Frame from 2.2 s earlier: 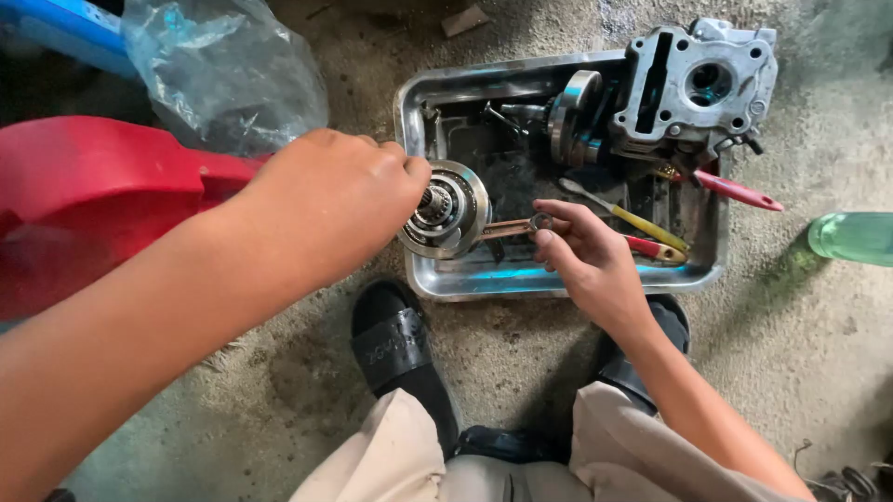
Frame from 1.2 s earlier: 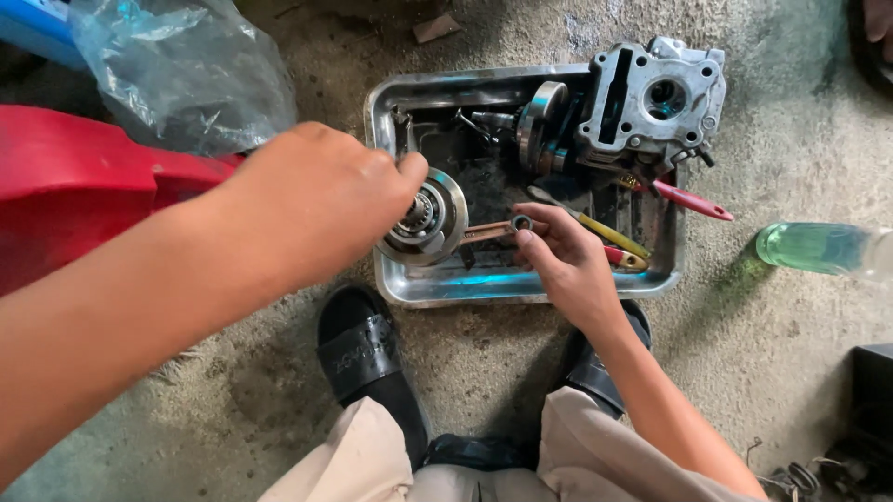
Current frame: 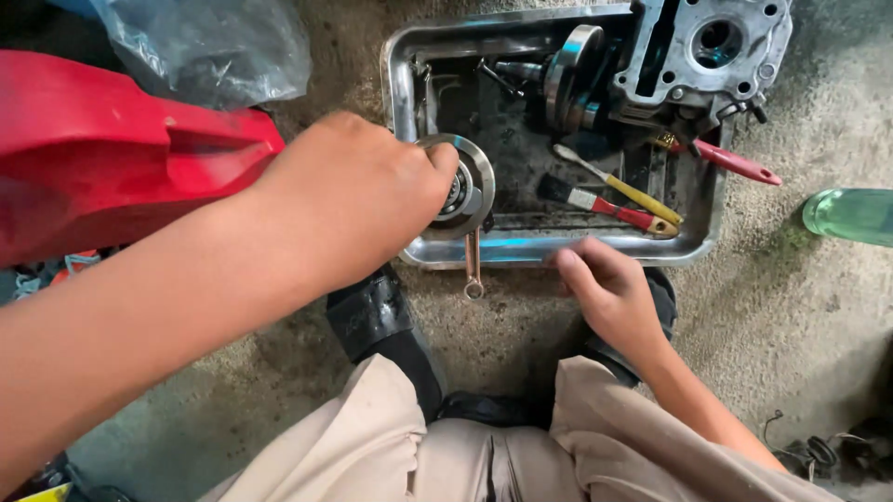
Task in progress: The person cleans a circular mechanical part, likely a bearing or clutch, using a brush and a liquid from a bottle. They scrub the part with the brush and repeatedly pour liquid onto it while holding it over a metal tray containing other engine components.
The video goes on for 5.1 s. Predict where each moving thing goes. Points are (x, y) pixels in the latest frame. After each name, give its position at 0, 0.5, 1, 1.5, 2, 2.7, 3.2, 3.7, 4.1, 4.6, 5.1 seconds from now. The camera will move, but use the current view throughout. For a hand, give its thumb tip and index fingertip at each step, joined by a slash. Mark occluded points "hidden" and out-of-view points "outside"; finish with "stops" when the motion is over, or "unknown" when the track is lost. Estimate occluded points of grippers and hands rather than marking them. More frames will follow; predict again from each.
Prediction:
left hand: (407, 182)/(401, 178) (402, 179)/(396, 171) (389, 189)/(392, 167) (395, 197)/(396, 185) (400, 198)/(400, 191) (414, 206)/(417, 192) (403, 186)/(400, 178) (406, 188)/(403, 180) (405, 179)/(406, 171) (386, 180)/(398, 163) (409, 200)/(392, 203)
right hand: (563, 259)/(554, 271) (554, 239)/(546, 221) (515, 417)/(552, 428) (515, 329)/(513, 345) (468, 288)/(441, 272) (498, 287)/(487, 287) (520, 415)/(559, 424) (515, 389)/(529, 409) (614, 258)/(611, 243) (623, 240)/(623, 223) (495, 212)/(453, 237)

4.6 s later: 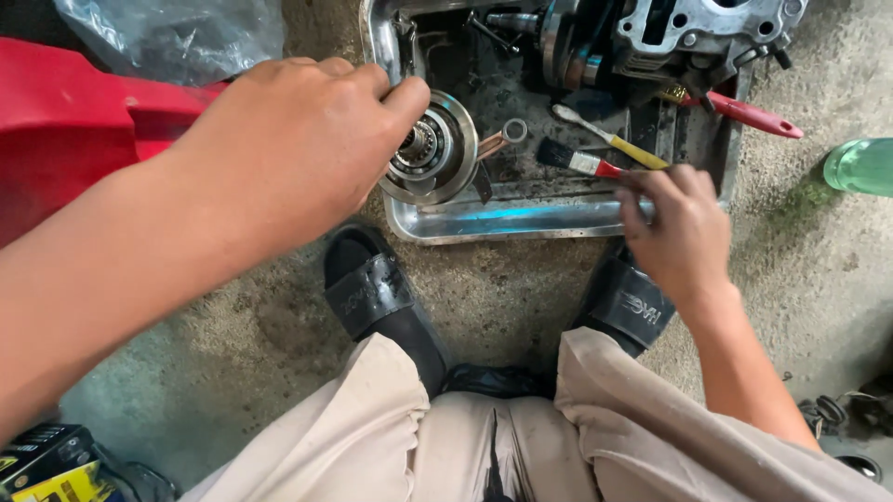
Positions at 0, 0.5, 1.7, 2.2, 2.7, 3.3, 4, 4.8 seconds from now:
steel crankshaft with bearing and copper connecting rod: (428, 148) (446, 148) (519, 144) (550, 108) (484, 150) (461, 158) (431, 156) (440, 151)
left hand: (359, 130)/(371, 109) (388, 154)/(370, 158) (374, 224)/(348, 216) (450, 178)/(454, 144) (455, 176)/(456, 134) (449, 178)/(435, 142) (432, 180)/(447, 129) (440, 188)/(448, 151)
right hand: (629, 194)/(629, 176) (490, 168)/(446, 197) (602, 103)/(590, 94) (676, 68)/(669, 28) (490, 154)/(495, 119) (456, 172)/(452, 137) (436, 181)/(425, 145) (515, 241)/(462, 131)

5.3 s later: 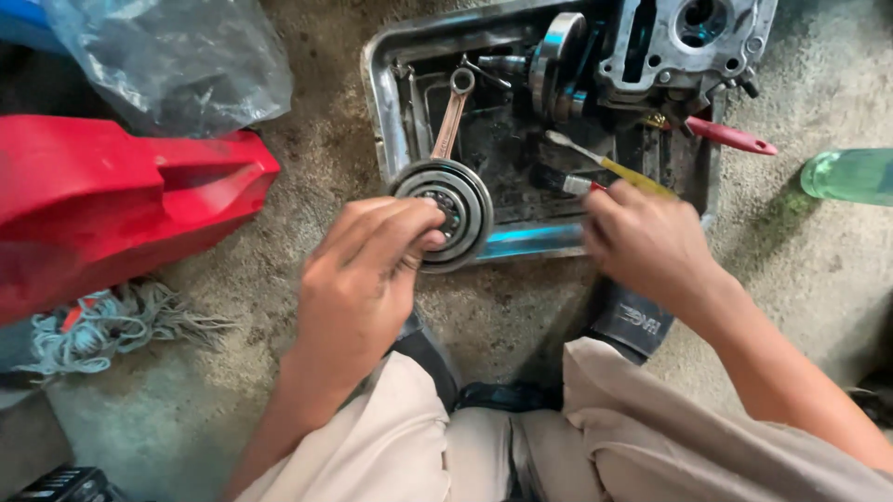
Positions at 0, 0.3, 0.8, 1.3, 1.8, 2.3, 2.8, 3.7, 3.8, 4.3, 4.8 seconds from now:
steel crankshaft with bearing and copper connecting rod: (441, 213) (440, 202) (437, 204) (450, 211) (444, 209) (441, 205) (437, 205) (450, 215) (452, 214) (470, 217) (463, 232)
red paintbrush with tan handle tip and black bristles: (589, 187) (599, 180) (614, 213) (649, 182) (692, 168) (592, 202) (593, 199) (585, 215) (570, 233) (616, 202) (634, 213)
left hand: (436, 232)/(435, 210) (431, 235)/(434, 202) (420, 225)/(418, 185) (434, 238)/(442, 200) (437, 241)/(445, 202) (433, 233)/(437, 195) (435, 236)/(435, 198) (461, 233)/(450, 209) (466, 233)/(452, 209) (442, 259)/(473, 224) (463, 271)/(456, 241)
right hand: (596, 218)/(606, 212) (616, 201)/(628, 183) (621, 208)/(596, 191) (611, 177)/(615, 167) (617, 185)/(621, 153) (536, 218)/(541, 207) (533, 213)/(539, 199) (521, 227)/(536, 219) (509, 248)/(527, 241) (561, 206)/(577, 203) (555, 222)/(581, 216)

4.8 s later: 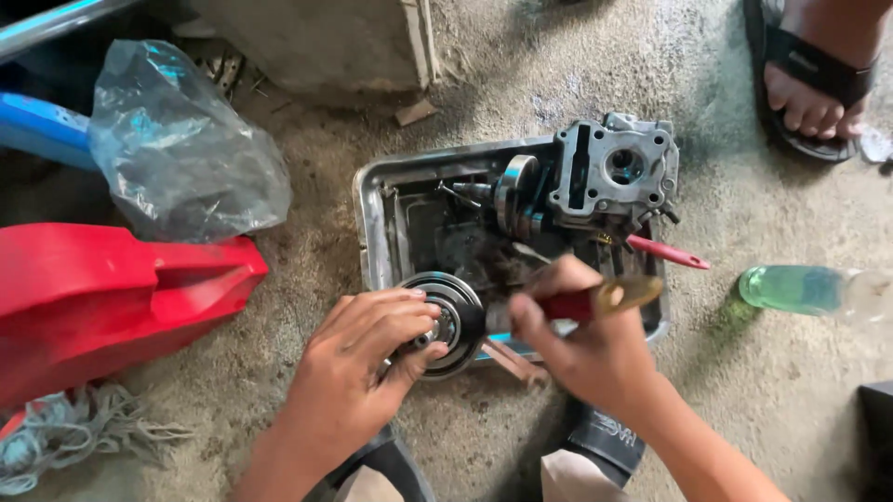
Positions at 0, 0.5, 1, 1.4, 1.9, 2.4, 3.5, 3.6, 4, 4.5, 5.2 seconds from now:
steel crankshaft with bearing and copper connecting rod: (438, 323) (441, 310) (442, 310) (444, 305) (440, 308) (451, 309) (458, 306) (457, 309) (476, 299) (481, 291) (490, 316)
red paintbrush with tan handle tip and black bristles: (569, 305) (569, 314) (590, 291) (566, 358) (578, 324) (578, 331) (562, 381) (581, 362) (604, 375) (624, 335) (626, 336)
left hand: (439, 356)/(432, 331) (441, 339)/(442, 300) (434, 331)/(434, 303) (451, 330)/(435, 305) (449, 324)/(411, 306) (429, 329)/(447, 301) (464, 337)/(456, 310) (449, 340)/(462, 297) (463, 317)/(483, 297) (488, 304)/(464, 292) (491, 359)/(504, 332)
right hand: (511, 314)/(531, 309) (507, 318)/(522, 314) (552, 293)/(559, 288) (506, 353)/(519, 344) (539, 315)/(549, 314) (539, 321)/(556, 329) (529, 357)/(548, 367) (557, 338)/(580, 351) (562, 349)/(583, 364) (587, 311)/(603, 324) (591, 318)/(606, 332)

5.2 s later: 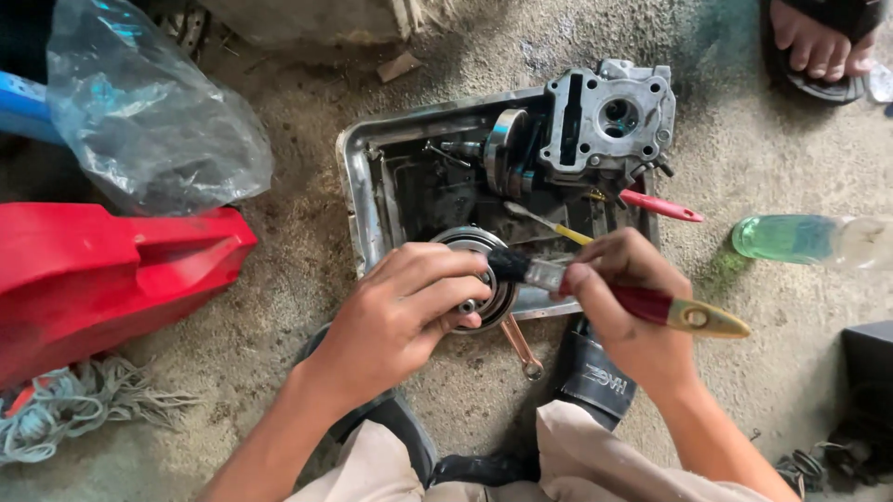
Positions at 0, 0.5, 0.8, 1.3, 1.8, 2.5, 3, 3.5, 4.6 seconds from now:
steel crankshaft with bearing and copper connecting rod: (470, 278) (428, 286) (406, 281) (403, 267) (402, 268) (406, 265) (398, 264) (395, 262) (405, 269)
red paintbrush with tan handle tip and black bristles: (614, 294) (551, 294) (539, 282) (555, 260) (553, 294) (544, 302) (525, 278) (499, 281) (550, 250)
left hand: (473, 322)/(484, 293) (415, 320)/(427, 300) (384, 305)/(398, 277) (389, 277)/(386, 262) (396, 278)/(380, 262) (409, 272)/(393, 252) (377, 279)/(374, 249) (363, 275)/(373, 243) (391, 290)/(392, 270)
right hand: (579, 277)/(593, 291) (528, 279)/(526, 277) (512, 274)/(505, 262) (527, 261)/(528, 243) (524, 292)/(522, 281) (512, 296)/(510, 293) (515, 280)/(516, 273) (474, 283)/(477, 284) (594, 309)/(600, 268)

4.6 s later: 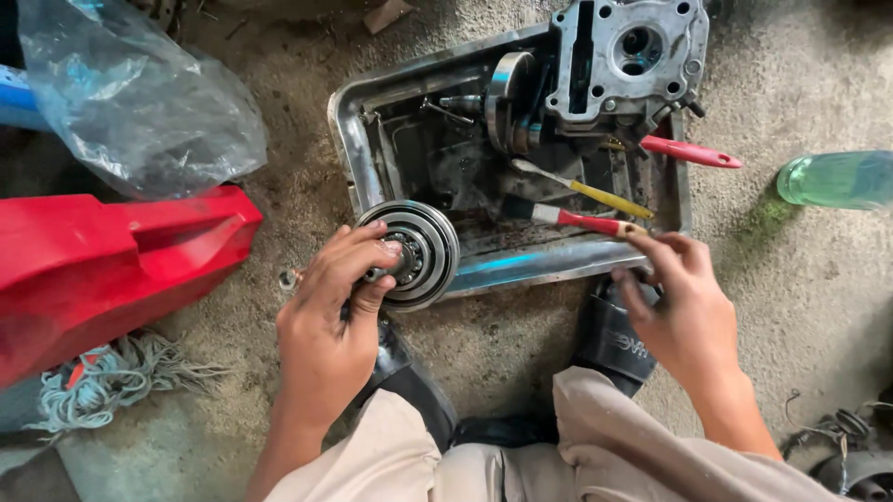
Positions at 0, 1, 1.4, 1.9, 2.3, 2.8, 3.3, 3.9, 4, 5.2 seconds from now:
steel crankshaft with bearing and copper connecting rod: (406, 254) (398, 267) (395, 266) (391, 260) (396, 266) (391, 262) (392, 262) (387, 251) (393, 258) (385, 268)
red paintbrush with tan handle tip and black bristles: (573, 219) (543, 230) stops
left hand: (393, 276)/(391, 256) (396, 293)/(408, 271) (391, 288)/(393, 271) (401, 280)/(404, 262) (400, 284)/(404, 262) (395, 272)/(392, 256) (394, 275)/(396, 258) (381, 256)/(374, 242) (397, 271)/(392, 258) (384, 283)/(380, 262)
right hand: (623, 281)/(631, 235) (483, 307)/(413, 234) (500, 318)/(510, 334) (384, 287)/(419, 234) (445, 302)/(387, 227) (489, 214)/(485, 146) (502, 204)/(558, 104) (504, 349)/(465, 262) (487, 285)/(473, 172) (785, 193)/(852, 193)

